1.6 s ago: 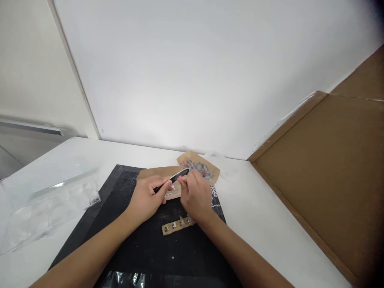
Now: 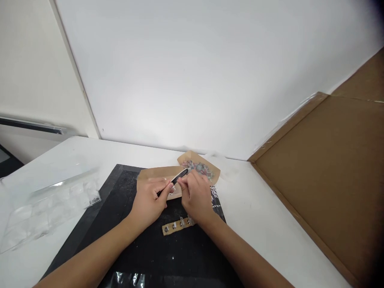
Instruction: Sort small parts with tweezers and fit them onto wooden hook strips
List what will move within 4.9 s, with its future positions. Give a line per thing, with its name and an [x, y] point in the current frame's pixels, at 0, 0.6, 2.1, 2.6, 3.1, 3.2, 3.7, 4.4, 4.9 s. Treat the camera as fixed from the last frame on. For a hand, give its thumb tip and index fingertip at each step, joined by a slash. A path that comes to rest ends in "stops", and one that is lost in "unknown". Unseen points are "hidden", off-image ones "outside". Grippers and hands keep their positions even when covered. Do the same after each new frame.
clear artificial nail tip: [178, 180] [180, 179] [180, 181] [183, 179] [186, 180] stops
left hand: [172, 183]/[174, 194] [173, 184]/[172, 196] [172, 188]/[174, 186] [173, 187]/[176, 182] [172, 187]/[175, 181] [172, 186]/[175, 180] [179, 195]/[181, 183] [175, 188]/[178, 184] [178, 188]/[182, 185]
right hand: [183, 177]/[185, 186] [184, 177]/[186, 185] [184, 179]/[185, 186] [186, 179]/[186, 183] [187, 180]/[188, 180] [188, 180]/[190, 180] [190, 181]/[189, 179] [190, 182]/[189, 176] [191, 184]/[189, 185]

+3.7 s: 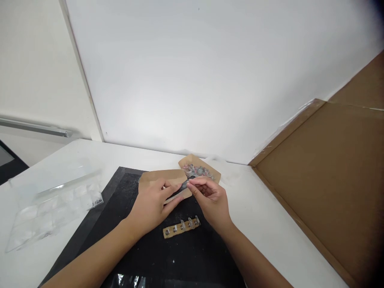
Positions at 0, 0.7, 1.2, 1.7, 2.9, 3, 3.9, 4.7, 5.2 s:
black nail file: [180, 188] [180, 185] [179, 187] [178, 186] [178, 188] [178, 188] [170, 180] [178, 186] [162, 176]
left hand: [180, 198]/[182, 186] [176, 191]/[179, 187] [179, 191]/[183, 188] [178, 191]/[182, 191] [178, 191]/[181, 193] [179, 191]/[181, 192] [168, 185]/[171, 179] [176, 192]/[180, 186] [160, 180]/[161, 175]
right hand: [191, 184]/[190, 183] [190, 185]/[189, 179] [191, 187]/[189, 188] [189, 187]/[187, 188] [188, 189]/[185, 191] [187, 189]/[184, 190] [188, 188]/[187, 187] [189, 185]/[189, 188] [187, 187]/[191, 190]

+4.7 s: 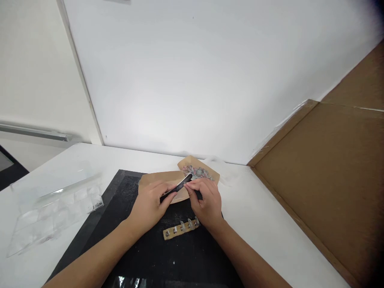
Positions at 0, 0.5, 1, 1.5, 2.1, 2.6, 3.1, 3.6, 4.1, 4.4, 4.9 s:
black nail file: [177, 188] [162, 178] [168, 185] stops
clear artificial nail tip: [185, 185] [184, 189] [180, 195] [182, 196] [182, 202] [181, 209] [170, 231] stops
left hand: [175, 194]/[179, 187] [159, 182]/[161, 177] [167, 183]/[169, 182] [181, 194]/[184, 194] [183, 203]/[181, 200] [174, 189]/[166, 196] [166, 184]/[162, 192] [169, 187]/[165, 194] stops
right hand: [188, 187]/[188, 190] [186, 189]/[190, 191] [182, 195]/[187, 196] [180, 200]/[186, 202] [178, 208]/[185, 202] [176, 218]/[182, 206] [167, 248]/[171, 226] [165, 246]/[170, 227] [166, 246]/[170, 226] [167, 253]/[170, 224] [169, 244]/[171, 235]

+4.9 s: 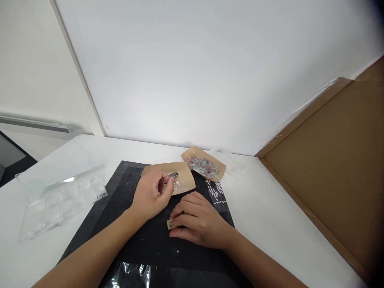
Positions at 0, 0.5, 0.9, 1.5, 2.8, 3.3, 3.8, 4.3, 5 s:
small metal holder with white adhesive pad: [179, 221] [179, 221] [179, 221] [179, 221] [194, 198] [190, 196] [189, 203] stops
left hand: [171, 179]/[167, 185] [172, 180]/[168, 186] [172, 180]/[168, 186] [173, 182]/[169, 187] [177, 187]/[175, 190] [183, 202]/[193, 192] [185, 206]/[192, 202] [184, 204]/[190, 201] [185, 201]/[192, 198]
right hand: [172, 234]/[174, 226] [172, 230]/[175, 226] [172, 234]/[174, 227] [178, 229]/[182, 217] [191, 199]/[193, 198] [189, 199]/[189, 199] [190, 203]/[191, 206] [195, 201]/[188, 198] [193, 209]/[190, 200]

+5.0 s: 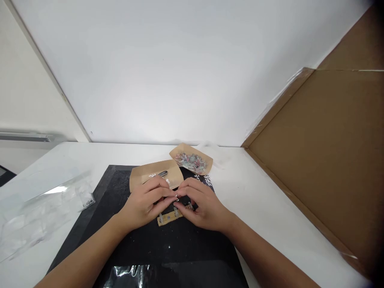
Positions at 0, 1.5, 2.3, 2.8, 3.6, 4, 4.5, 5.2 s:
left hand: [171, 198]/[176, 195] [176, 204]/[178, 200] [175, 204]/[179, 199] [174, 202]/[179, 200] [173, 197]/[179, 194] stops
right hand: [178, 204]/[175, 197] [182, 193]/[181, 207] [184, 193]/[181, 204] [182, 193]/[181, 205] [181, 191]/[177, 199] [180, 192]/[177, 198] [180, 193]/[178, 200] [179, 192]/[178, 203]

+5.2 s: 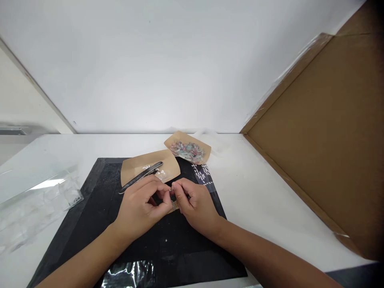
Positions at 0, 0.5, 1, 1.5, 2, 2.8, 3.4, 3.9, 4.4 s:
left hand: [167, 191]/[171, 191] [168, 190]/[171, 191] [168, 192]/[170, 192] [167, 193]/[169, 194] [167, 193]/[168, 195] [167, 189]/[169, 189] [159, 182]/[164, 181] [161, 183]/[163, 190] [162, 191]/[163, 197]
right hand: [173, 185]/[173, 196] [175, 184]/[174, 195] [175, 185]/[175, 197] [174, 185]/[174, 197] [174, 187]/[174, 199] [175, 181]/[173, 194] [179, 177]/[176, 191] [179, 177]/[176, 192] [178, 185]/[174, 195]

